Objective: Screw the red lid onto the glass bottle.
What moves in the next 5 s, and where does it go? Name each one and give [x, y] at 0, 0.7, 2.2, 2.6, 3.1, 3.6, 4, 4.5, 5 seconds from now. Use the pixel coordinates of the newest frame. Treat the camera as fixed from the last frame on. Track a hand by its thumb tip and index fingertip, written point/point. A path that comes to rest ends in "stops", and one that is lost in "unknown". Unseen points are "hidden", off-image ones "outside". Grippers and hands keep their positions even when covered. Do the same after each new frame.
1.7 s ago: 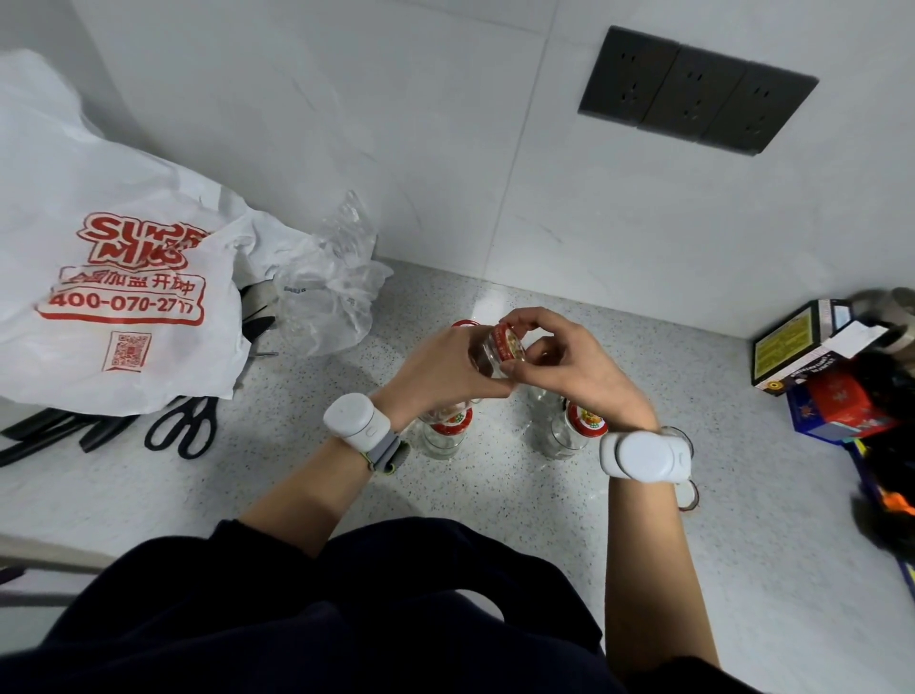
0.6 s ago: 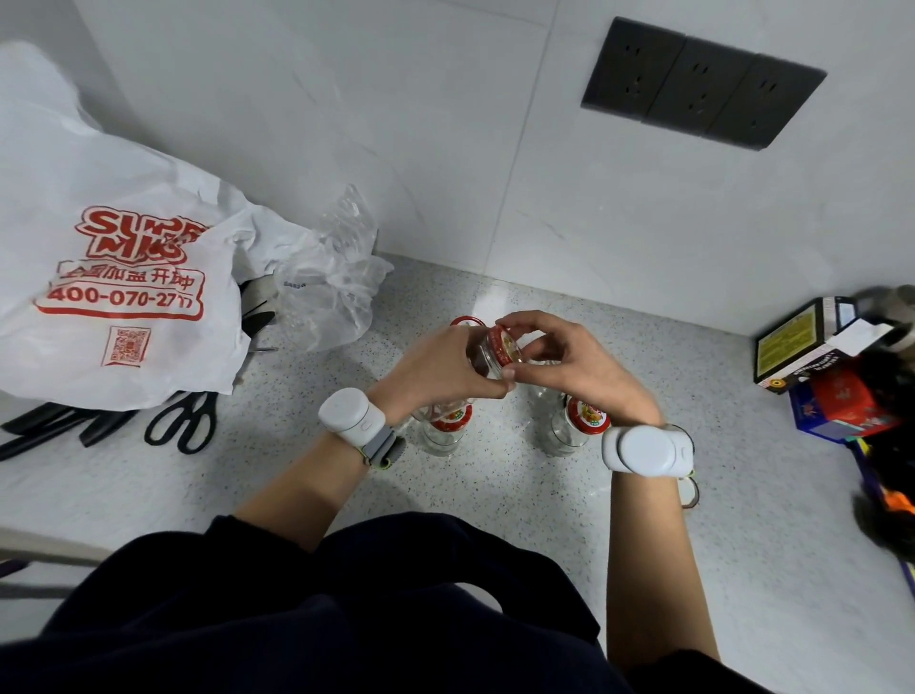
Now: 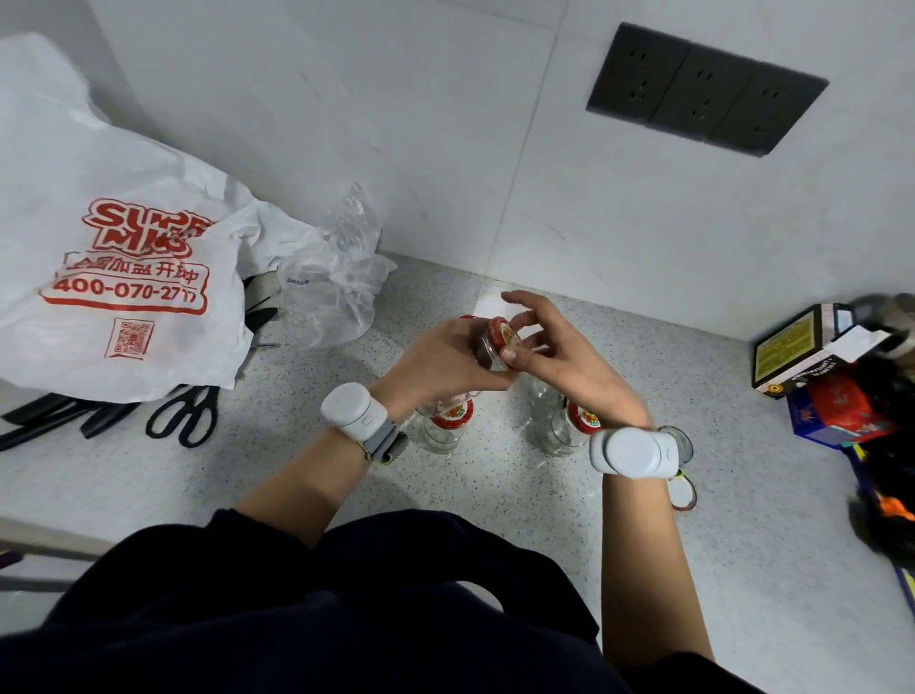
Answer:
clear glass bottle: [472, 351] [476, 346] [387, 401] [388, 413] [401, 413] stops
red lid with fruit print: [505, 339] [507, 328] [390, 375] [391, 389] [396, 389] stops
clear glass bottle: [559, 428] [559, 428] [559, 428] [559, 428] [559, 428] [588, 435] [609, 444] [615, 431] [628, 388]
red lid with fruit print: [586, 416] [586, 416] [586, 416] [586, 416] [586, 416] [600, 412] [608, 416] [636, 407] [671, 381]
left hand: [520, 375]/[509, 354] [515, 365]/[494, 335] [404, 413]/[394, 369] [405, 425]/[391, 379] [438, 374]/[446, 313] [565, 423]/[570, 381] [576, 464]/[564, 412] [611, 454]/[576, 392] [624, 411]/[609, 373]
right hand: [498, 351]/[497, 305] [481, 325]/[498, 309] [380, 399]/[373, 353] [383, 409]/[378, 364] [500, 387]/[517, 346] [571, 442]/[595, 386] [576, 439]/[583, 386] [591, 422]/[586, 380] [625, 407]/[621, 347]

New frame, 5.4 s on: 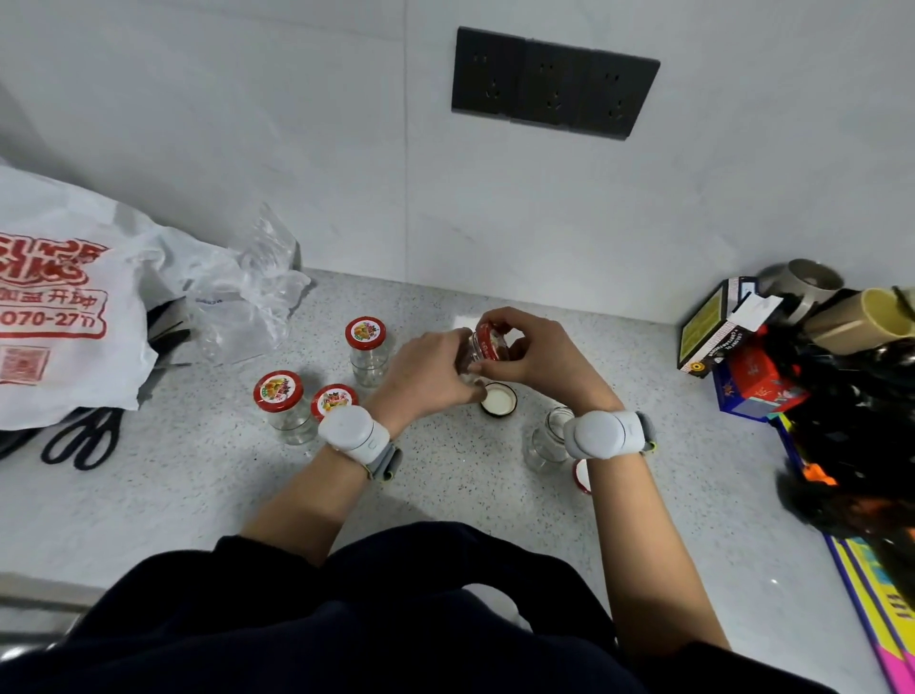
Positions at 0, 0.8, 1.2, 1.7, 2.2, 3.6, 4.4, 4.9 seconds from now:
red lid with fruit print: [489, 342] [485, 339] [480, 343] [481, 347] [480, 344] [479, 354] [475, 359] [483, 353]
right hand: [471, 369]/[478, 329] [462, 333]/[477, 338] [472, 375]/[464, 320] [464, 373]/[470, 333] [470, 374]/[469, 324] [477, 389]/[468, 332] [473, 396]/[462, 336] [461, 365]/[475, 346]

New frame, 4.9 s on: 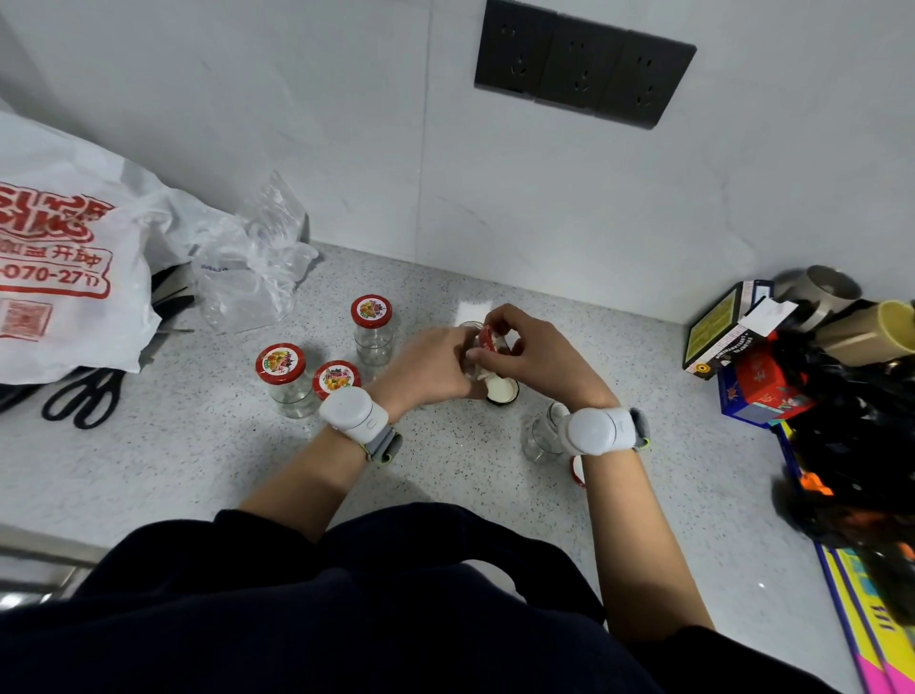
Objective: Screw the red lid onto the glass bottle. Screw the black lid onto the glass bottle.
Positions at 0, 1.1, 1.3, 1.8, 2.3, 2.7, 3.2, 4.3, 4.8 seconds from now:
clear glass bottle: [462, 355] [458, 346] [452, 348] [455, 351] [463, 369] [448, 415] [444, 433] stops
red lid with fruit print: [492, 339] [486, 322] [476, 324] [482, 327] [479, 343] [455, 392] [451, 410] stops
left hand: [487, 389]/[484, 363] [489, 373]/[493, 331] [474, 378]/[483, 340] [496, 380]/[489, 344] [483, 405]/[472, 342] [450, 427]/[452, 385] [448, 440]/[455, 398] [484, 367]/[465, 318] [485, 366]/[466, 326]
right hand: [468, 350]/[484, 331] [461, 329]/[475, 297] [447, 331]/[459, 301] [462, 321]/[471, 310] [452, 358]/[461, 327] [439, 422]/[449, 363] [438, 436]/[454, 389] [495, 388]/[503, 364] [478, 389]/[492, 362]

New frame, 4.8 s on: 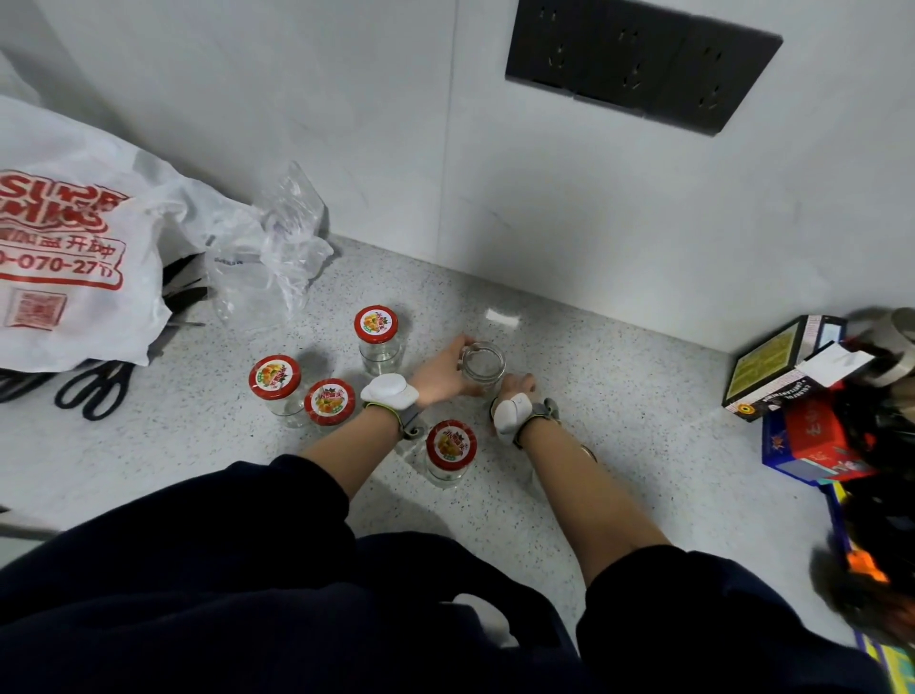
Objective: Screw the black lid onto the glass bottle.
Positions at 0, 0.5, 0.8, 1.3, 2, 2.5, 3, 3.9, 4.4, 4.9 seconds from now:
clear glass bottle: [478, 368] [456, 359] [455, 348] [469, 366] [473, 377] [476, 382] [477, 383] [476, 384] [475, 378] [480, 389]
black lid: [499, 408] [518, 329] [525, 331] [512, 355] [501, 363] [499, 371] [501, 377] [503, 376] [511, 370] [506, 383]
left hand: [491, 395]/[477, 347] [476, 382]/[451, 342] [480, 364]/[462, 329] [500, 383]/[488, 336] [512, 399]/[503, 338] [511, 409]/[504, 343] [507, 411]/[501, 343] [512, 408]/[508, 334] [506, 401]/[500, 324] [510, 413]/[506, 334]
right hand: [486, 411]/[506, 381] [495, 341]/[511, 298] [502, 336]/[529, 316] [492, 355]/[507, 314] [500, 382]/[508, 322] [498, 381]/[504, 337] [504, 397]/[509, 334] [497, 379]/[511, 347] [507, 383]/[514, 329] [505, 398]/[510, 341]

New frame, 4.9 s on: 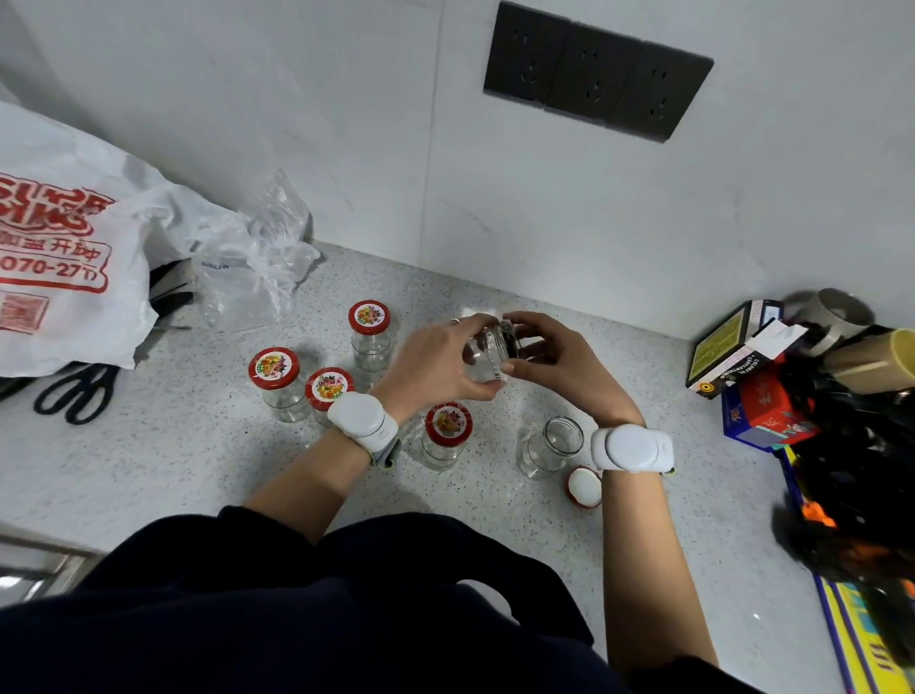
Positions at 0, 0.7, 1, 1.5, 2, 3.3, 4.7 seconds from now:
black lid: [509, 339] [517, 338] [516, 342] [508, 343] [510, 334] [517, 321] [505, 343]
left hand: [506, 383]/[498, 313] [511, 383]/[502, 318] [509, 385]/[495, 314] [503, 376]/[489, 308] [506, 381]/[494, 316] [503, 386]/[494, 337] [504, 391]/[495, 341]
right hand: [501, 367]/[503, 317] [501, 326]/[511, 340] [498, 320]/[507, 349] [529, 312]/[502, 319] [492, 334]/[496, 323] [509, 343]/[506, 299] [496, 364]/[493, 316]

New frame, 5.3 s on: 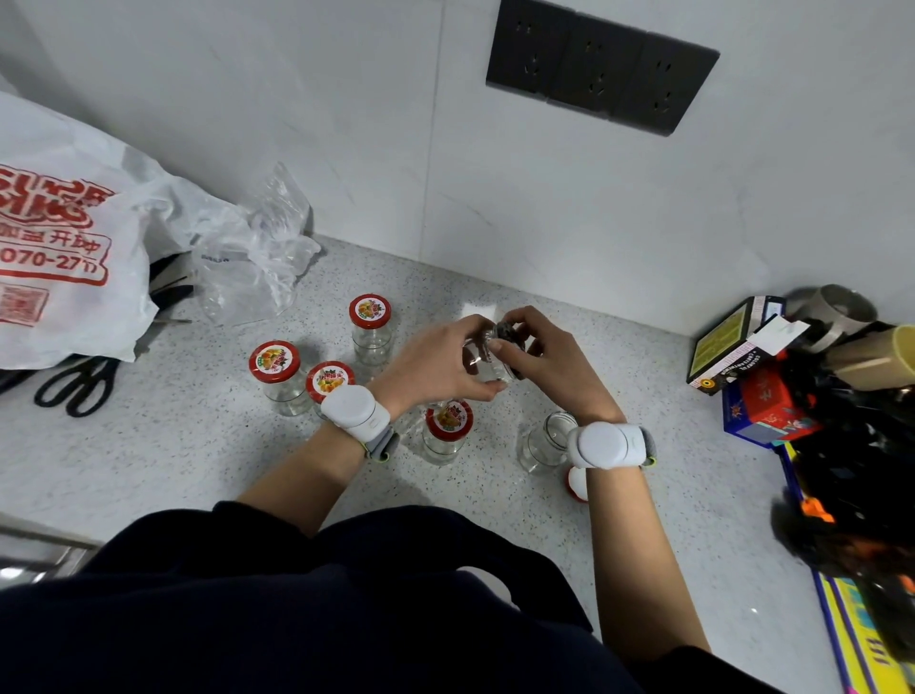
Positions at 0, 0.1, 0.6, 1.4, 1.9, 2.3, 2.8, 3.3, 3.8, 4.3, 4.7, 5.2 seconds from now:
black lid: [512, 336] [515, 335] [514, 330] [506, 329] [501, 333] [499, 330] [511, 316] [499, 334] [503, 337] [511, 343] [508, 356] [510, 329]
left hand: [508, 389]/[497, 324] [506, 388]/[497, 306] [502, 387]/[495, 296] [502, 390]/[485, 339] [505, 388]/[488, 337] [506, 385]/[489, 338] [498, 383]/[482, 335] [502, 390]/[485, 339] [503, 394]/[487, 342] [504, 393]/[489, 335] stops
right hand: [488, 341]/[499, 329] [489, 333]/[499, 334] [491, 318]/[493, 327] [499, 347]/[499, 309] [494, 354]/[495, 314] [490, 344]/[493, 318] [503, 333]/[506, 305] [497, 351]/[494, 312] [495, 353]/[498, 325] [493, 337]/[498, 341] [507, 320]/[493, 341] [495, 314]/[502, 329]

